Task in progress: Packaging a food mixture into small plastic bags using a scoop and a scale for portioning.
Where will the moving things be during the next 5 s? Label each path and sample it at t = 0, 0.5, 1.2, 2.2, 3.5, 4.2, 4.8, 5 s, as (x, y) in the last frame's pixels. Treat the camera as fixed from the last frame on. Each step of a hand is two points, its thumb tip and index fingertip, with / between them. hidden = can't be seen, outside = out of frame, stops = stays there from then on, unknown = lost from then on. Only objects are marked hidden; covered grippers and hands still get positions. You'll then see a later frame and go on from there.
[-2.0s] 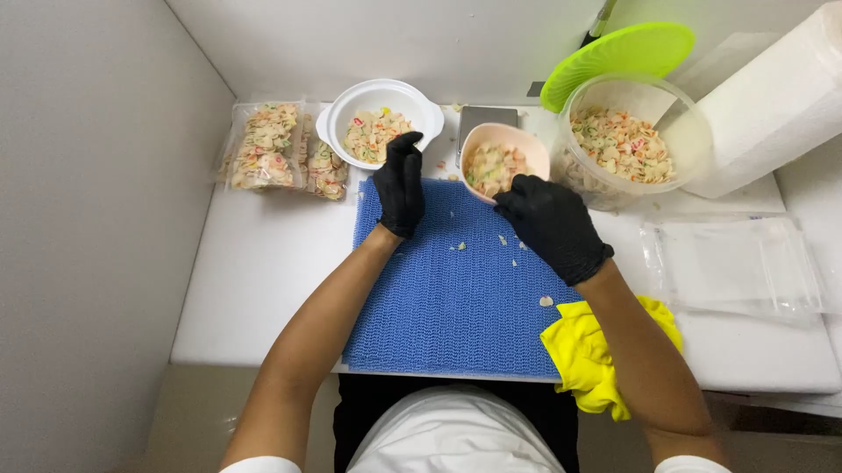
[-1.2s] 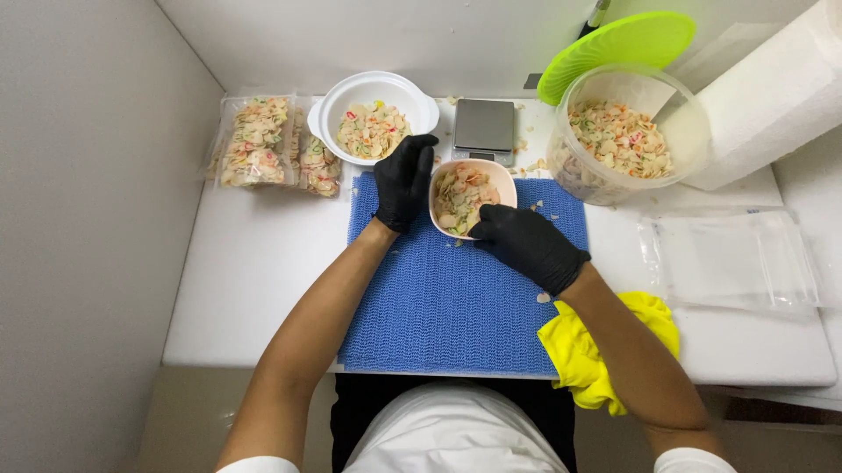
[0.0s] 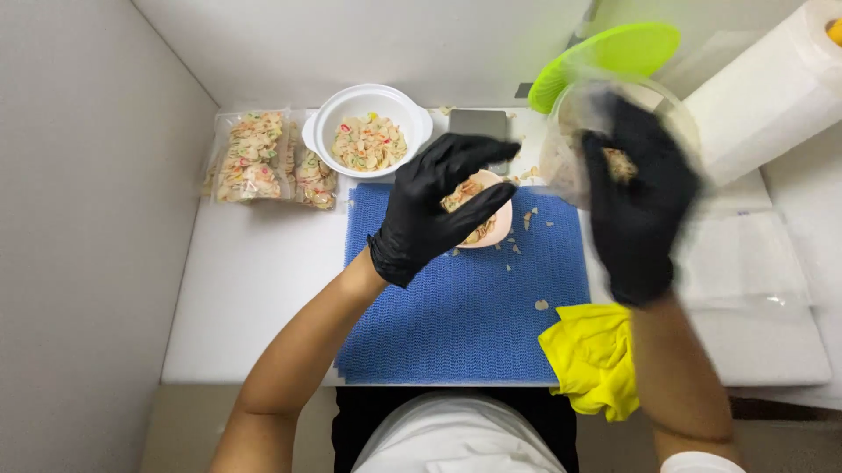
small clear plastic bag: (599, 116) (480, 123) (473, 136) (462, 150) (402, 192) (423, 197) stops
left hand: (512, 184)/(511, 146) (485, 135)/(484, 126) (421, 92)/(412, 100) (464, 196)/(480, 90) (443, 207)/(426, 142) (452, 218)/(436, 152) (455, 222)/(440, 160) (455, 221)/(442, 160)
right hand: (588, 133)/(602, 103) (477, 147)/(494, 99) (510, 131)/(536, 98) (489, 145)/(491, 120) (455, 211)/(450, 198) (473, 175)/(474, 165) (465, 205)/(469, 201) (470, 176)/(470, 172)

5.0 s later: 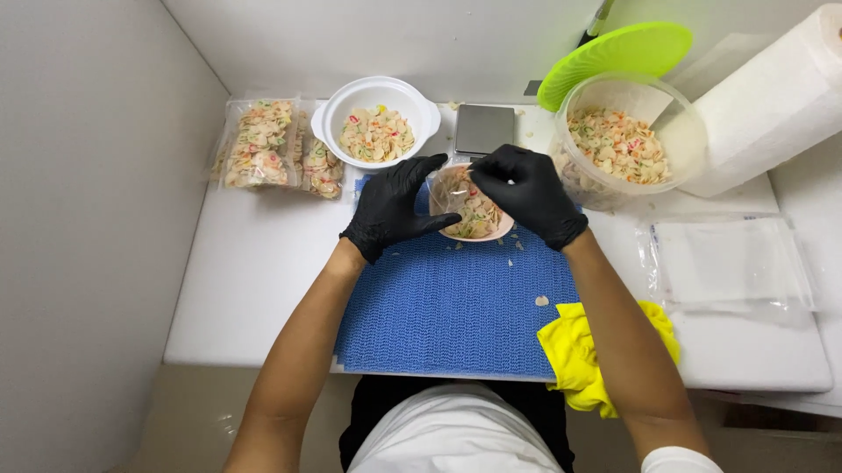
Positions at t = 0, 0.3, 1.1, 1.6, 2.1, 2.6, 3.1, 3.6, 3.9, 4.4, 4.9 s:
left hand: (457, 216)/(446, 155) (456, 219)/(445, 155) (458, 220)/(446, 158) (458, 218)/(447, 157) (455, 220)/(447, 160) (452, 220)/(444, 157) (453, 220)/(443, 158) (451, 221)/(430, 142) (453, 214)/(437, 149) stops
right hand: (473, 172)/(474, 167) (472, 211)/(472, 200) (469, 180)/(465, 174) (474, 199)/(476, 194) (474, 185)/(480, 174) (471, 211)/(471, 201) (474, 179)/(473, 169) (471, 190)/(473, 183) (460, 174)/(455, 165) (473, 192)/(469, 185) (454, 218)/(458, 203)

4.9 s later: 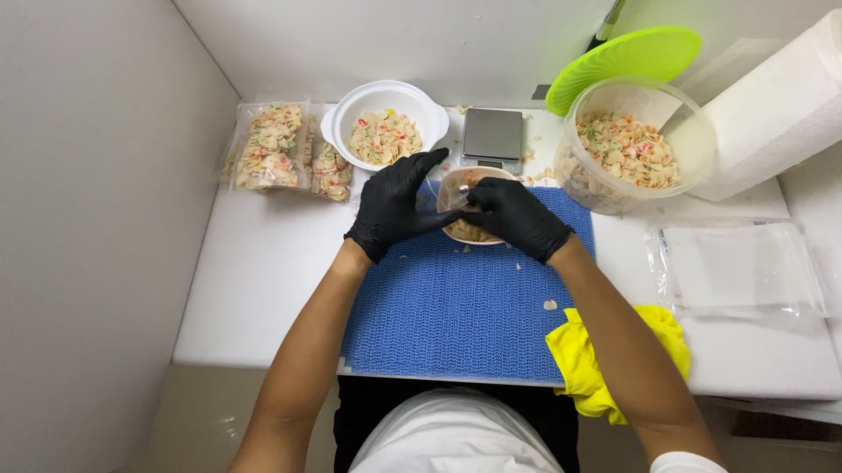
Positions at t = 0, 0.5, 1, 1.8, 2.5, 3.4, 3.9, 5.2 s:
right hand: (462, 221)/(466, 206) (474, 186)/(472, 174) (480, 187)/(481, 180) (477, 184)/(478, 172) (484, 191)/(481, 186) (477, 179)/(474, 168) (482, 208)/(481, 205) (485, 171)/(490, 160)

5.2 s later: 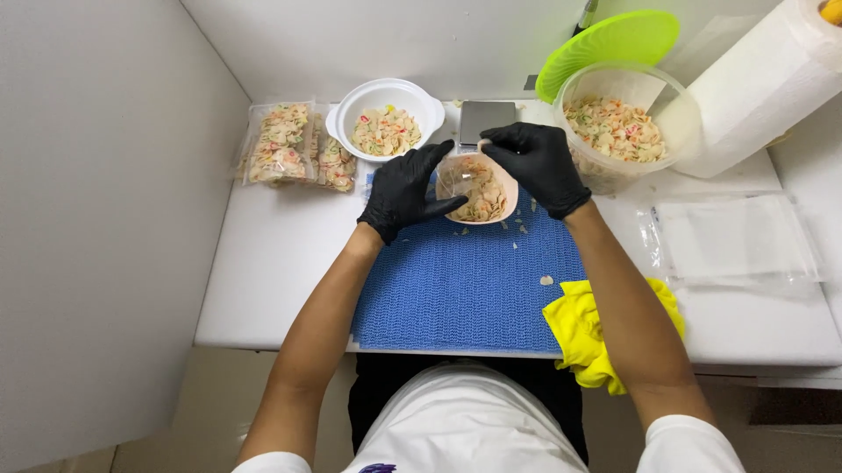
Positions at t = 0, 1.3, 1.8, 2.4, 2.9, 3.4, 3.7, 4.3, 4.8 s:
right hand: (479, 150)/(484, 139) (463, 193)/(462, 180) (478, 188)/(478, 182) (470, 162)/(467, 156) (479, 178)/(479, 172) (472, 193)/(466, 187) (472, 158)/(473, 150) (481, 172)/(479, 166) (473, 190)/(470, 182)

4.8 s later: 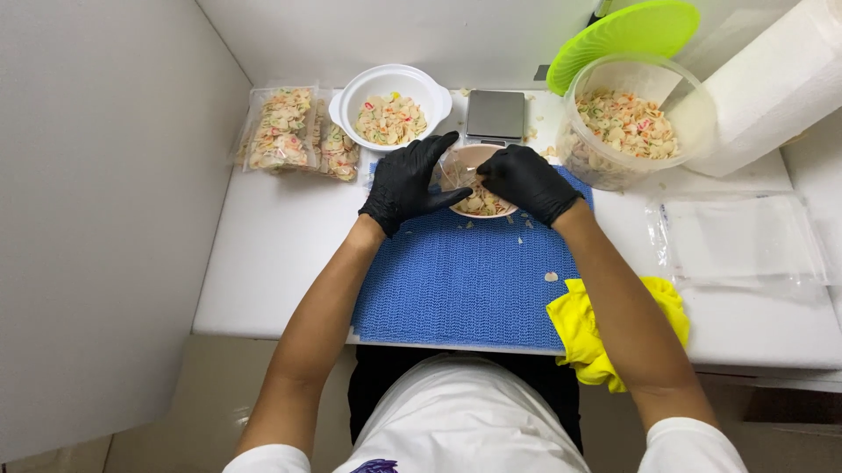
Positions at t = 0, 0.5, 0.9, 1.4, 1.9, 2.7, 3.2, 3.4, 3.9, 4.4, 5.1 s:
small clear plastic bag: (442, 169) (442, 170) (381, 153) (440, 171) (435, 168) (436, 170) stops
left hand: (469, 189)/(458, 132) (469, 190)/(458, 132) (379, 157)/(374, 94) (467, 192)/(452, 134) (462, 185)/(449, 130) (464, 193)/(455, 132) stops
right hand: (479, 182)/(477, 173) (472, 160)/(471, 150) (478, 196)/(475, 180) (487, 147)/(488, 132) (478, 191)/(476, 183) (476, 184)/(476, 180) (481, 202)/(480, 183) (484, 189)/(482, 187) (472, 201)/(471, 194) (485, 173)/(494, 169) (489, 165)/(485, 151)

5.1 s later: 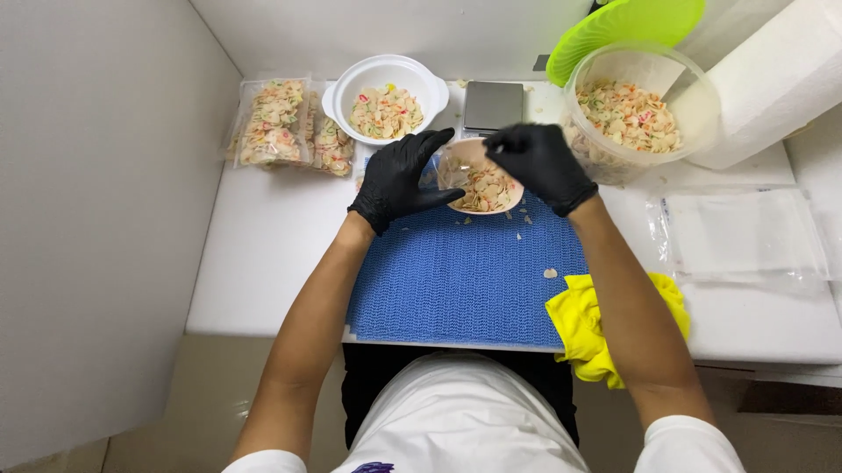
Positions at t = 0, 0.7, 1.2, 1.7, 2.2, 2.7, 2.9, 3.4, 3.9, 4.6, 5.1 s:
small clear plastic bag: (434, 169) (434, 169) (434, 169) (434, 169) (392, 141) (439, 177) (444, 176) (443, 178) (445, 175) stops
left hand: (463, 189)/(453, 131) (462, 190)/(452, 131) (462, 190)/(452, 132) (462, 190)/(453, 131) (425, 145)/(403, 113) (473, 201)/(461, 137) (472, 204)/(461, 139) (467, 204)/(461, 142) (468, 204)/(460, 142) (471, 210)/(469, 140) (470, 203)/(464, 133)
right hand: (486, 159)/(482, 144) (475, 170)/(475, 154) (468, 157)/(472, 148) (478, 161)/(477, 154) (484, 138)/(488, 139) (470, 170)/(480, 172) (473, 172)/(478, 171) (469, 171)/(477, 172) (466, 174)/(474, 175) (475, 182)/(482, 175) (513, 123)/(515, 112)

